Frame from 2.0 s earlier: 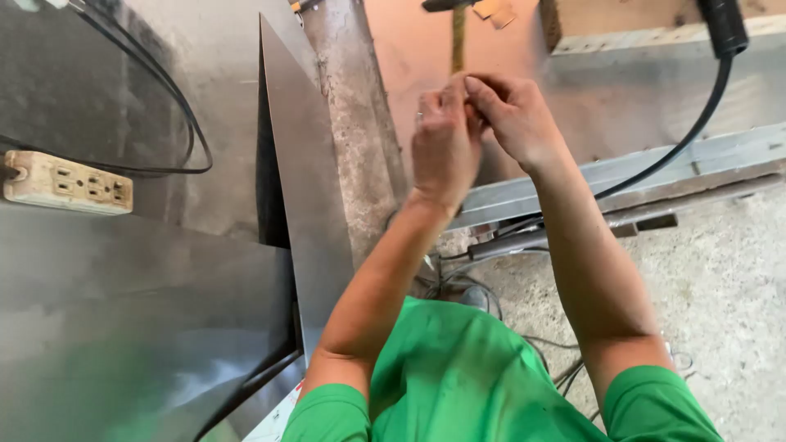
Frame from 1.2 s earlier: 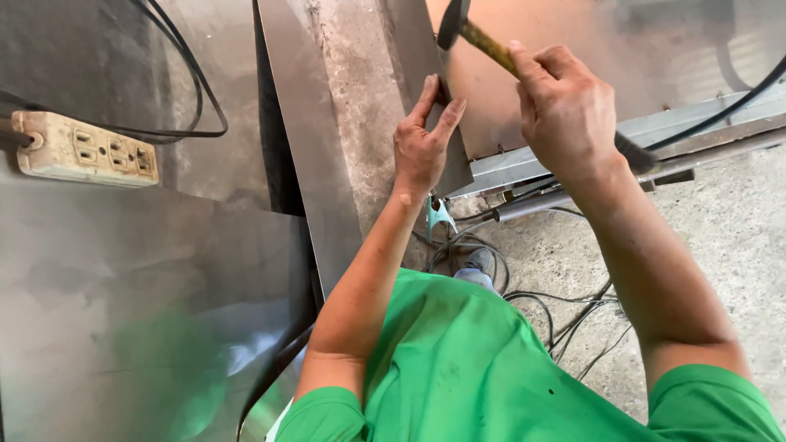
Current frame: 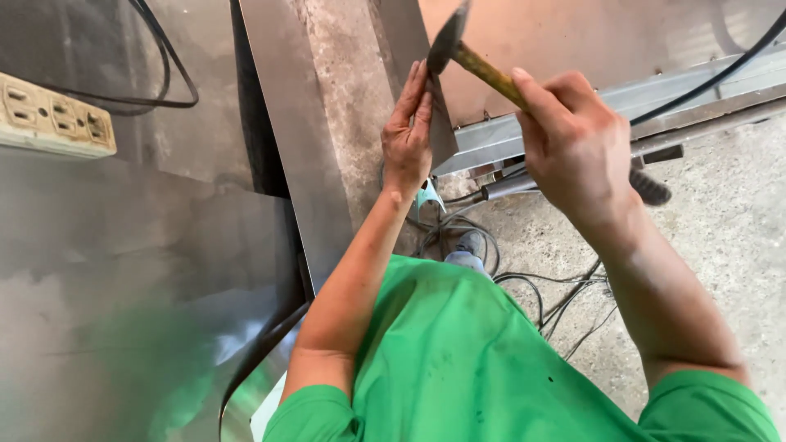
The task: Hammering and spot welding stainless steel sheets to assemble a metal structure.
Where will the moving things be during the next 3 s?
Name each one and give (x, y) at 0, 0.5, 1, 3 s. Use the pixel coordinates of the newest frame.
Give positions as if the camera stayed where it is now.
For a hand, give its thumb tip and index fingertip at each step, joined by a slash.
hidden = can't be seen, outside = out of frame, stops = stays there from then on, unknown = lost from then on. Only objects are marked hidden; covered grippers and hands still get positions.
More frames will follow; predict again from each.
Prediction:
yellow and black handled hammer: (538, 108) (557, 166) (571, 170) (643, 49)
left hand: (427, 98)/(421, 65) (436, 97)/(422, 65) (440, 99)/(423, 65) outside
right hand: (519, 110)/(515, 78) (542, 169)/(540, 138) (556, 173)/(566, 150) unknown

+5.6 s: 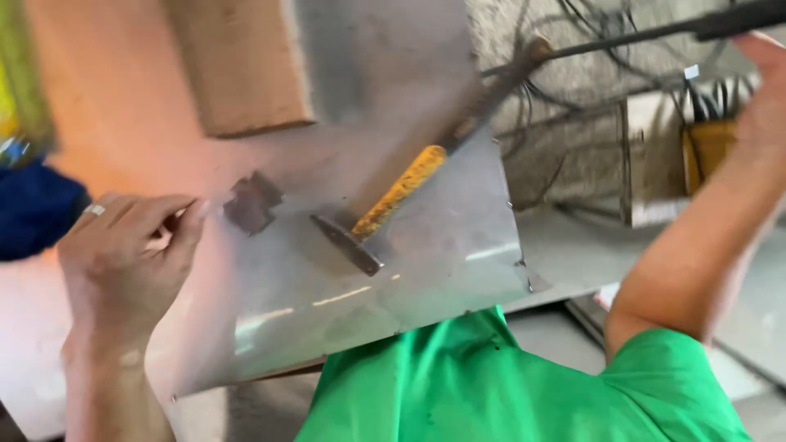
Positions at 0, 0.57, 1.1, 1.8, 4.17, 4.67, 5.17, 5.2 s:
black welding electrode holder with rod: (749, 18) (741, 160) (628, 282) (494, 386) outside outside outside outside
left hand: (200, 200)/(184, 208) (234, 181)/(221, 182) (255, 225)/(252, 176) (263, 273)/(253, 211) unknown
right hand: (762, 21)/(739, 14) (700, 169)/(709, 159) (596, 277)/(620, 265) (474, 362)/(515, 377) outside outside outside outside

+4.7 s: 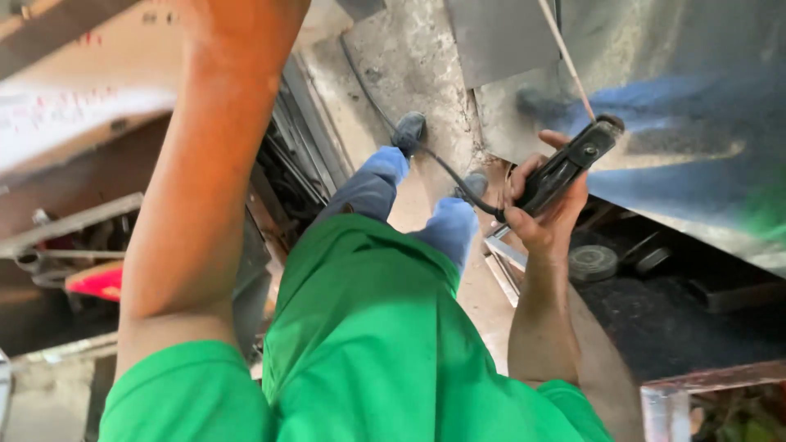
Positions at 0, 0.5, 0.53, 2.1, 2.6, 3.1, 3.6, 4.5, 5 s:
black welding electrode holder with rod: (565, 169) (586, 150) (587, 150) (560, 148) (552, 155) (541, 163) (524, 184) (509, 181) (507, 184)
right hand: (508, 212)/(549, 139) (531, 185)/(571, 107) (533, 184)/(572, 108) (511, 183)/(543, 116) (508, 187)/(536, 122) (491, 205)/(521, 139) (470, 213)/(505, 174) (461, 213)/(493, 179) (464, 216)/(493, 182)

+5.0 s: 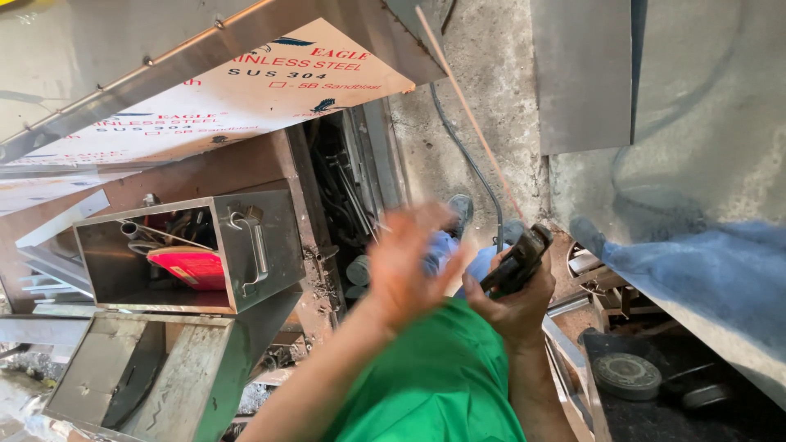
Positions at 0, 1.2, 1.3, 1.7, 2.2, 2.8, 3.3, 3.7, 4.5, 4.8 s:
black welding electrode holder with rod: (517, 262) (512, 276) (512, 276) (515, 275) (528, 281) (524, 277) (524, 275) (521, 277) (514, 278) (484, 309)
left hand: (457, 240)/(437, 208) (294, 96)/(225, 24) (294, 96)/(226, 27) (410, 212)/(410, 202) (486, 314)/(489, 291) (482, 311)/(487, 291) (481, 309)/(484, 290) (482, 309)/(484, 290) (475, 309)/(477, 290) (440, 334)/(441, 311)
right hand: (466, 282)/(504, 256) (453, 295)/(500, 263) (455, 295)/(503, 263) (457, 295)/(504, 262) (464, 308)/(525, 258) (461, 303)/(516, 262) (460, 306)/(514, 263) (460, 301)/(515, 259) (453, 301)/(508, 261) (434, 311)/(494, 294)

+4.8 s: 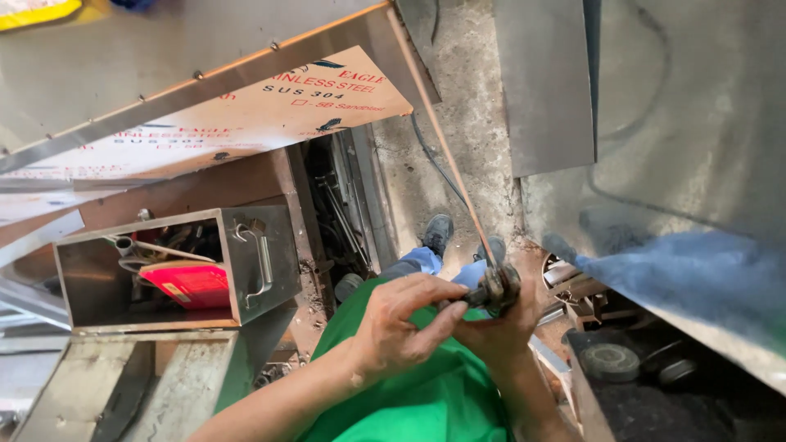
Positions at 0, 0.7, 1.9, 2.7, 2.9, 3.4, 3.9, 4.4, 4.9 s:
black welding electrode holder with rod: (494, 291) (442, 318) (432, 342) (432, 338) (433, 329) (429, 332) (429, 322) (431, 320) (437, 335)
left hand: (462, 310)/(463, 288) (402, 331)/(408, 307) (302, 51)/(278, 8) stops
right hand: (444, 302)/(498, 282) (397, 322)/(453, 315) (376, 321)/(434, 333) (376, 323)/(436, 327) (378, 320)/(439, 322) (374, 321)/(431, 322) (373, 318)/(432, 318) (375, 319)/(435, 313) (380, 328)/(443, 316)

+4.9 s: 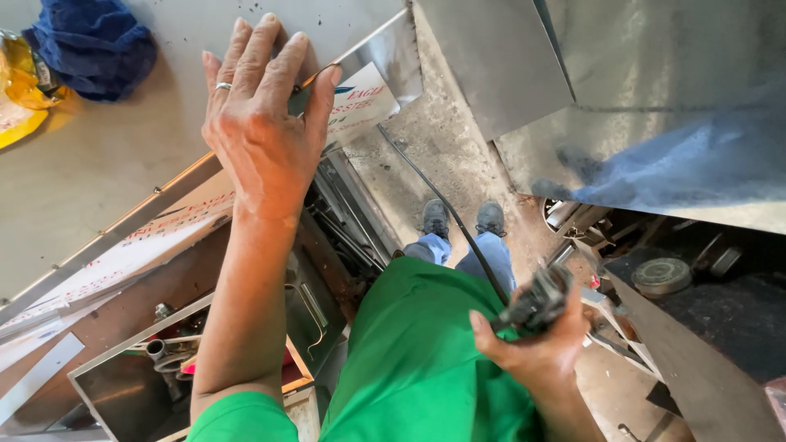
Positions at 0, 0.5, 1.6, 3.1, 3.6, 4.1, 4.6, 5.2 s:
black welding electrode holder with rod: (536, 303) (537, 294) (522, 291) (555, 259) (589, 204) (573, 213) (561, 212) (557, 209)
left hand: (327, 76)/(295, 36) (325, 76)/(294, 34) (326, 72)/(298, 40) (501, 234)/(490, 223) (576, 235)/(566, 233) (557, 234)/(554, 235) (553, 231)/(547, 239) (549, 230)/(546, 233)
right hand: (477, 319)/(533, 283) (476, 312)/(528, 282) (464, 305)/(521, 271) (512, 282)/(539, 253) (543, 246)/(564, 214) (532, 247)/(546, 216) (523, 250)/(536, 218) (520, 249)/(534, 214)

